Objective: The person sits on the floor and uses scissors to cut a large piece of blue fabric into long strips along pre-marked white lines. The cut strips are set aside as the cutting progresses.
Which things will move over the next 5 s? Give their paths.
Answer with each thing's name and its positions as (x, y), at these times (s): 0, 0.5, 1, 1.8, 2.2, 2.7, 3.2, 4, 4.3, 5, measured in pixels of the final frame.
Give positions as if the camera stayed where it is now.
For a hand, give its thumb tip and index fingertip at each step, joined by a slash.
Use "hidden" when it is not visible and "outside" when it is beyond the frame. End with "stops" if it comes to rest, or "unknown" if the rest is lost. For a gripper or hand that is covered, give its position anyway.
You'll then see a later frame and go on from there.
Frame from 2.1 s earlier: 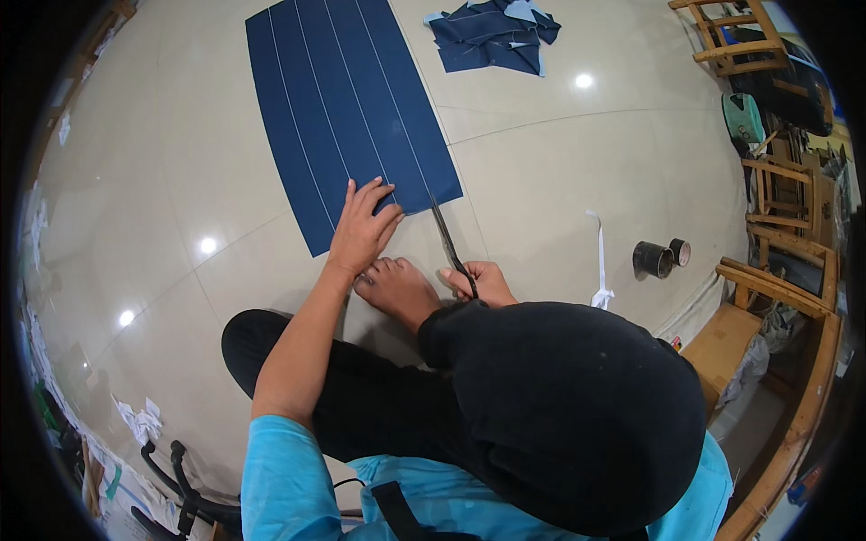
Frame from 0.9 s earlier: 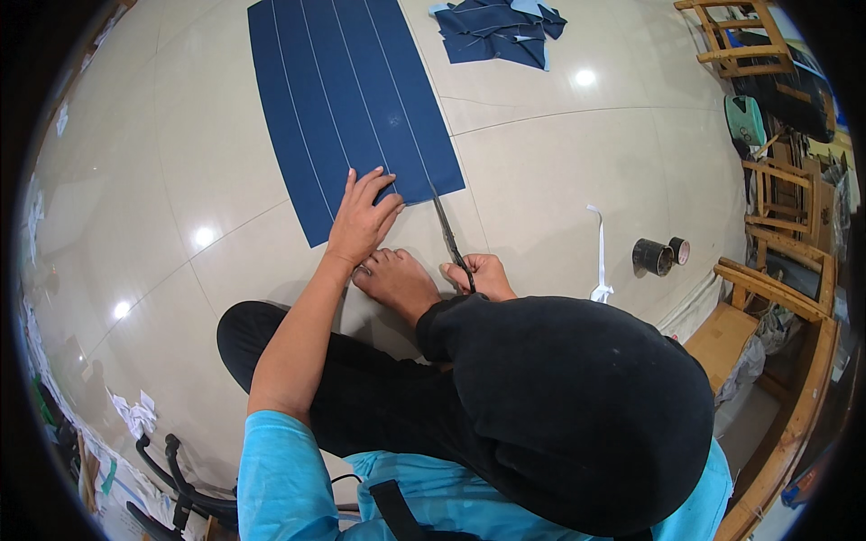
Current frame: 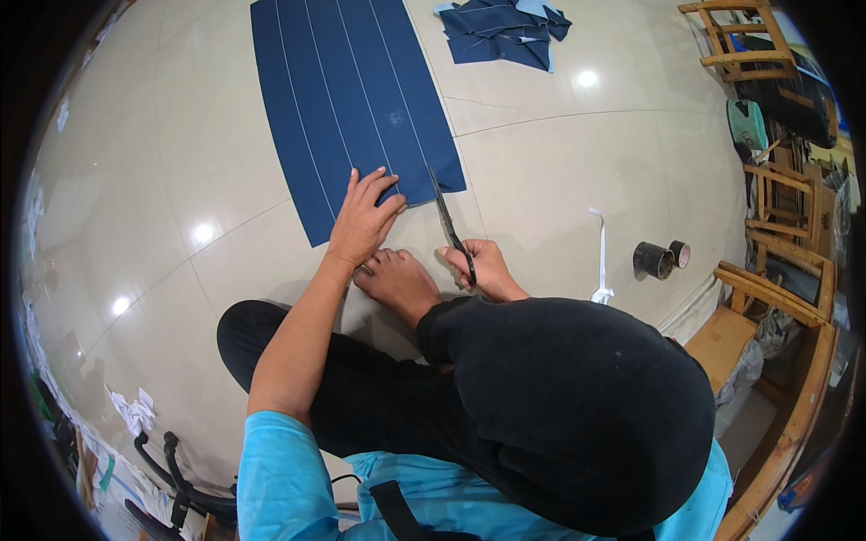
black-handled scissors: (448, 223) (448, 223) (447, 222) (445, 216) (444, 209) (443, 209) (441, 199) (440, 194) (440, 194) (440, 181)
right hand: (442, 250)/(459, 266) (442, 250)/(459, 264) (443, 253)/(460, 266) (439, 241)/(456, 256) (439, 236)/(454, 249) (438, 236)/(454, 250) (435, 223)/(451, 237) (432, 221)/(449, 234) (432, 221)/(449, 235) (430, 205)/(442, 217)

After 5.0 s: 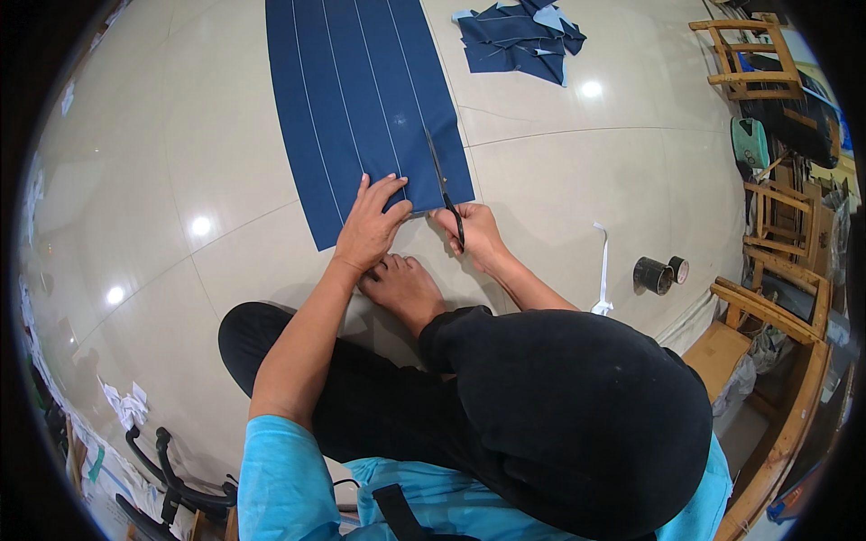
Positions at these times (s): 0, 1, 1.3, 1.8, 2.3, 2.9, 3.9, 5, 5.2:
black-handled scissors: (445, 189) (437, 183) (440, 174) (436, 173) (433, 170) (431, 161) (429, 149) (426, 140) (426, 137)
right hand: (435, 213)/(446, 226) (430, 208)/(439, 220) (431, 199)/(444, 211) (428, 200)/(440, 211) (426, 192)/(438, 207) (425, 183)/(439, 199) (423, 169)/(435, 185) (421, 163)/(435, 177) (421, 161)/(435, 173)

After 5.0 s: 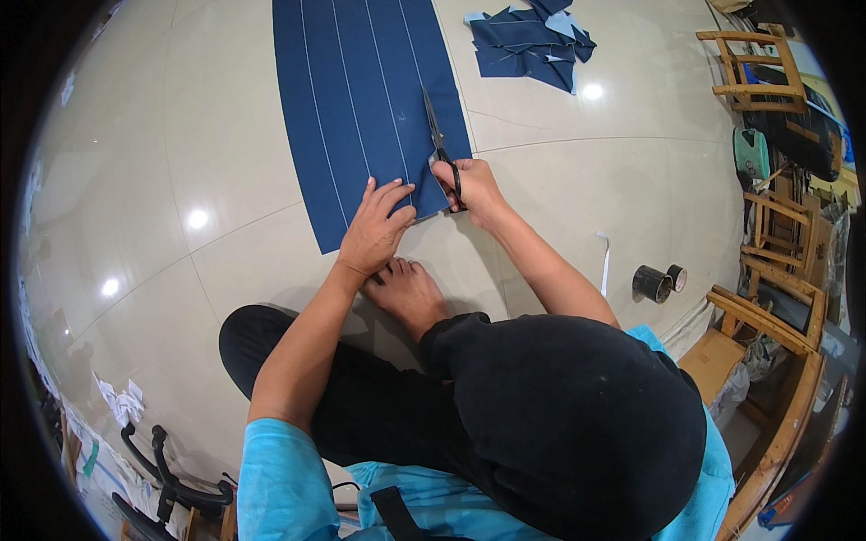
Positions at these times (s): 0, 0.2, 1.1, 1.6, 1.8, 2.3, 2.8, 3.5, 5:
black-handled scissors: (438, 143) (438, 140) (438, 139) (434, 127) (434, 126) (433, 126) (431, 113) (432, 110) (425, 87)
right hand: (432, 166)/(446, 181) (432, 164)/(446, 177) (432, 163)/(446, 175) (425, 149)/(440, 161) (425, 150)/(441, 161) (423, 149)/(439, 159) (421, 134)/(435, 147) (420, 133)/(435, 146) (411, 106)/(426, 118)

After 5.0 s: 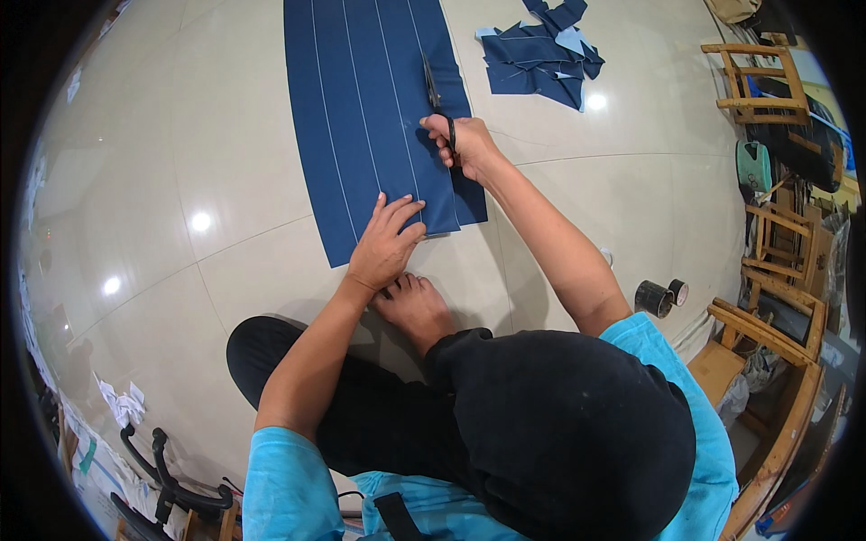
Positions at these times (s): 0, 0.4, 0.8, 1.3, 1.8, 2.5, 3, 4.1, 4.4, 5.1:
black-handled scissors: (436, 103) (436, 104) (433, 97) (433, 92) (432, 93) (431, 80) (430, 81) (427, 69) (426, 70) (426, 61)
right hand: (422, 122)/(437, 134) (423, 126)/(437, 135) (420, 115)/(434, 129) (419, 112)/(433, 123) (418, 114)/(432, 123) (417, 97)/(433, 111) (417, 101)/(430, 111) (414, 87)/(429, 99) (414, 92)/(427, 101) (413, 79)/(427, 92)

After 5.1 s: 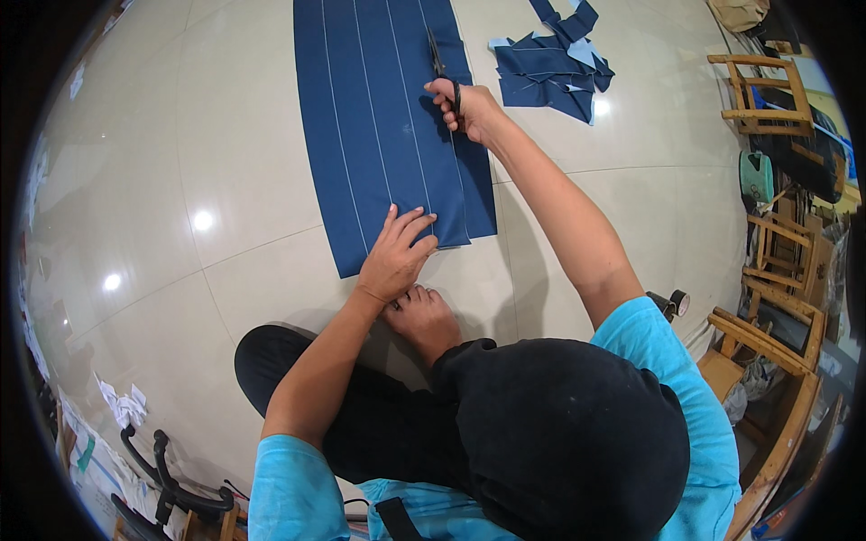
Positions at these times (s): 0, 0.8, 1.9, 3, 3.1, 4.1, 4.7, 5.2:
black-handled scissors: (440, 69) (439, 68) (437, 56) (437, 50) (436, 49) (434, 39) stops
right hand: (427, 87)/(440, 101) (425, 87)/(439, 98) (422, 73)/(437, 86) (420, 64)/(436, 78) (421, 65)/(436, 79) (419, 55)/(433, 69) stops

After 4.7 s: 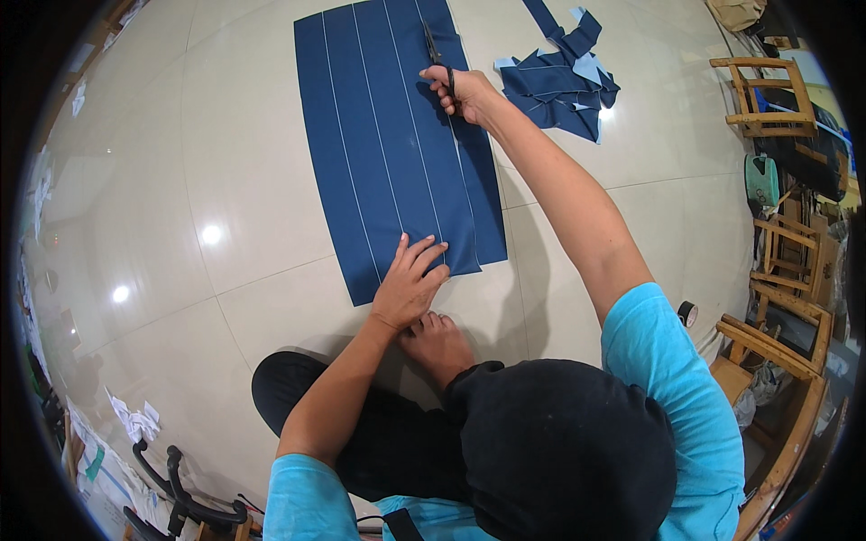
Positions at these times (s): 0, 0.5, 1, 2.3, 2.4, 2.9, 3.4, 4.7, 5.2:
black-handled scissors: (434, 57) (435, 60) (434, 48) (429, 38) (430, 38) (430, 41) (429, 30) stops
right hand: (421, 75)/(436, 86) (421, 79)/(435, 88) (420, 63)/(435, 74) (414, 54)/(429, 65) (415, 54)/(429, 63) (414, 57)/(428, 65) (413, 45)/(428, 55) stops

